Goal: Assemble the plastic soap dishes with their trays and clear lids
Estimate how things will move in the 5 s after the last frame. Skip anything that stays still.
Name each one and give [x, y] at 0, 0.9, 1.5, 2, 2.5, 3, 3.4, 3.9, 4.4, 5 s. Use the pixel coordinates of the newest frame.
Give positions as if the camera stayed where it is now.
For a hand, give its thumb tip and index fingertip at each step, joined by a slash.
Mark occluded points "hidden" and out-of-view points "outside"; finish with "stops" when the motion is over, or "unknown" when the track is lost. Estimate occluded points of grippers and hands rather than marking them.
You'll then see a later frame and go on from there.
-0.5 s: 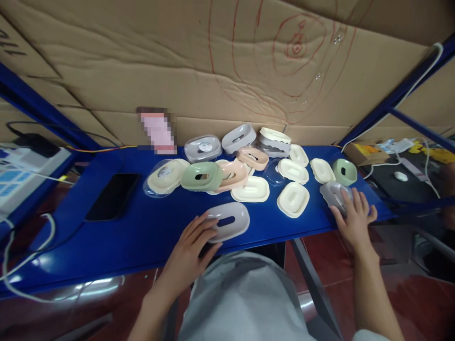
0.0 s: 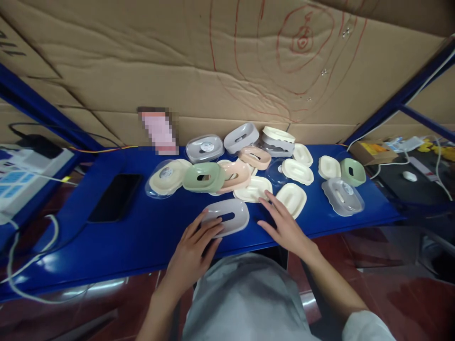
gray slotted soap dish: [225, 217] [197, 209] [186, 206] stops
cream oval tray: [291, 200] [224, 232] [231, 225] [227, 239] hidden hidden hidden hidden hidden hidden
pink slotted soap dish: [234, 175] [234, 175] [233, 172] [228, 219] [221, 224] [248, 226] [250, 219] [248, 222] [249, 218] [244, 214]
clear lid with sticker: [277, 172] [277, 172] [277, 172] [277, 172] [277, 172] [276, 179] [274, 187] [252, 216] [252, 215] [247, 209]
left hand: [217, 238]/[225, 226] [199, 234]/[206, 219] [219, 244]/[225, 237] [210, 240]/[213, 226] [207, 245]/[205, 236] [236, 244]/[236, 234] [237, 240]/[238, 226] [235, 240]/[231, 215] [239, 242]/[236, 218] [241, 234]/[233, 213]
right hand: [263, 221]/[261, 199] [236, 247]/[230, 229] [240, 189]/[232, 179] [244, 235]/[228, 232] [266, 201]/[251, 193] [279, 187]/[274, 180] [277, 210]/[270, 194] [261, 236]/[252, 217] [261, 236]/[250, 222] [258, 226]/[245, 214]

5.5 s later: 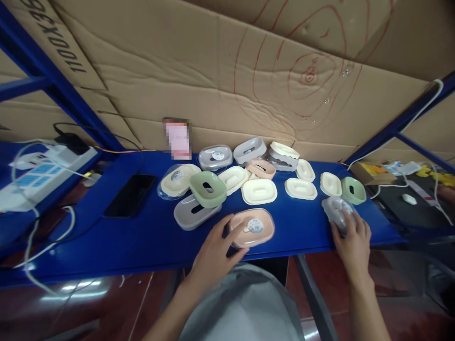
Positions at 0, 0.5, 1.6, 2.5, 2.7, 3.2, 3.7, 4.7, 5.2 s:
gray soap dish with clear lid: [340, 214] [232, 253] [168, 248] [183, 224] [183, 224] [183, 224] [183, 224] [183, 224] [176, 223]
gray slotted soap dish: [196, 209] [196, 209] [196, 209] [229, 236] [231, 228] [233, 222] [232, 219] [227, 207] [227, 207]
pink slotted soap dish: [251, 227] [157, 257] [139, 218] stops
green slotted soap dish: [208, 189] [208, 189] [215, 187] [259, 218] [278, 221] [269, 188] [280, 210] [264, 224] [274, 217]
clear lid with sticker: [254, 224] [156, 252] [140, 212] stops
cream oval tray: [259, 191] [259, 191] [259, 191] [259, 191] [259, 191] [259, 191] [266, 206] [264, 238] [267, 231]
left hand: [241, 248]/[245, 224] [153, 277]/[136, 259] [167, 261]/[161, 245] [228, 258]/[232, 252] [220, 251]/[227, 242] [223, 243]/[229, 233] [224, 240]/[229, 230] [250, 246]/[257, 230] [199, 243]/[197, 225]
right hand: [330, 223]/[342, 209] [252, 273]/[236, 262] [207, 217]/[205, 208] [275, 238]/[265, 228] [293, 236]/[284, 228] [277, 204]/[272, 195] [288, 226]/[278, 217] [272, 243]/[264, 233] [279, 235]/[274, 223]

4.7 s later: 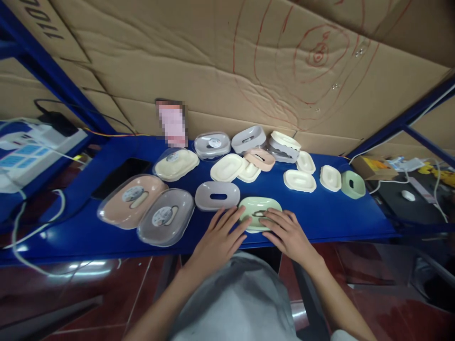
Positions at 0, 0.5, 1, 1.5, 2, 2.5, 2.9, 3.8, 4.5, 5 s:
gray soap dish with clear lid: [166, 217] [168, 210] [177, 202] stops
green slotted soap dish: [259, 214] [271, 207] [274, 208] [267, 224] [244, 229] [243, 229] [243, 227] [242, 226] [241, 222] [246, 221]
clear lid with sticker: [173, 161] [173, 161] [173, 161] [173, 161] [173, 163] [161, 155] [166, 156] [241, 223] [244, 220] [248, 218]
left hand: [244, 235]/[252, 220] [193, 231]/[190, 212] [254, 236]/[261, 220] [255, 245]/[256, 233] [235, 250]/[232, 236] [235, 249]/[232, 236] [235, 249]/[232, 235] [231, 243]/[231, 214] [233, 239]/[237, 211] [239, 242]/[239, 213]
right hand: [266, 232]/[259, 222] [274, 225]/[270, 213] [283, 224]/[276, 212] [251, 201]/[239, 194] [198, 167]/[167, 152] [176, 161]/[158, 147] [174, 172]/[154, 154] [253, 245]/[246, 219] [243, 243]/[231, 228] [246, 245]/[239, 222]

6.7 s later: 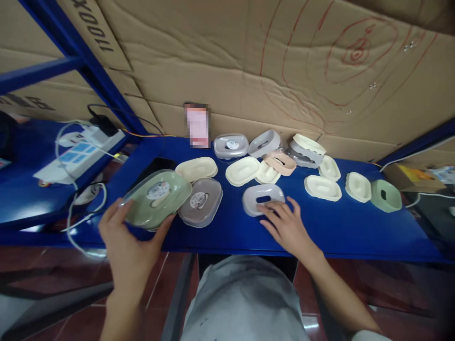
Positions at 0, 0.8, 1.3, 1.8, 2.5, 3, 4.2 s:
gray slotted soap dish: [263, 199] [256, 202] [253, 221] [261, 209] [254, 216] [256, 215] [263, 209]
cream oval tray: [242, 171] [243, 170] [267, 205] [263, 224] hidden hidden hidden
cream oval tray: [268, 172] [268, 172] [268, 172] [268, 172] [267, 174] [294, 200] hidden
left hand: [173, 216]/[132, 197] [245, 226]/[253, 211] [239, 241]/[249, 237] [253, 228]/[261, 220] [250, 232]/[252, 229] [251, 232]/[258, 225] [250, 228]/[264, 218]
right hand: [264, 220]/[259, 207] [255, 179]/[245, 173] [278, 230]/[270, 229] [277, 222]/[269, 207] [274, 198]/[268, 182] [305, 221]/[299, 209] [281, 224]/[274, 208]

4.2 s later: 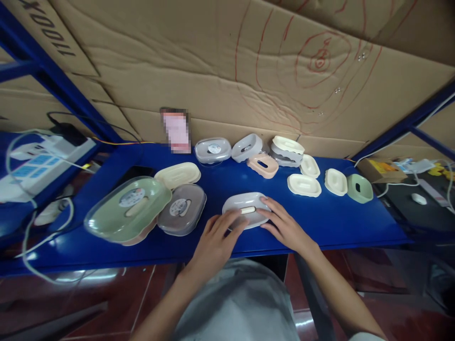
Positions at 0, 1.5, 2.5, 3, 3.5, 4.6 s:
gray slotted soap dish: [247, 210] [247, 222] [249, 228] [250, 233] [240, 223] [288, 188]
cream oval tray: hidden [236, 190] [236, 190] [236, 190] [236, 190] [247, 220]
clear lid with sticker: hidden [280, 149] [251, 218] [247, 221] [242, 219] [290, 185]
left hand: [234, 231]/[247, 219] [241, 244]/[248, 233] [241, 250]/[243, 219] [242, 247]/[251, 233] [248, 248]/[246, 218] [238, 235]/[243, 227]
right hand: [264, 224]/[256, 208] [277, 159]/[275, 151] [275, 231]/[267, 226] [258, 241]/[254, 218] [258, 249]/[248, 228] [230, 189]/[211, 184]

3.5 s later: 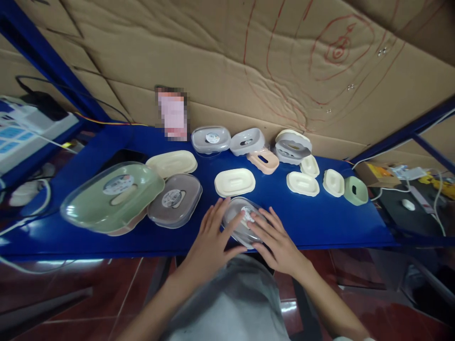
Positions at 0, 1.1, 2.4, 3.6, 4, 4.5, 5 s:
gray slotted soap dish: [244, 224] [298, 188] stops
cream oval tray: [235, 183] [246, 217] [243, 214] [241, 218] [243, 233] hidden hidden
cream scalloped tray: [303, 184] [303, 184] [317, 201] [278, 205] stops
pink slotted soap dish: [263, 160] [263, 160] [263, 160] [266, 161] [240, 216] [240, 215] [245, 223]
clear lid with sticker: [246, 219] [300, 185] stops
left hand: [244, 245]/[245, 215] [235, 231]/[240, 224] [232, 232]/[236, 229] [230, 235]/[234, 232] [230, 233]/[239, 215] [233, 235]/[240, 224] [237, 241]/[243, 233]
right hand: [254, 247]/[246, 226] [229, 183]/[210, 177] [315, 226]/[316, 220] [272, 171]/[269, 168] [258, 235]/[247, 224] [278, 215]/[268, 205] [261, 160]/[259, 144]

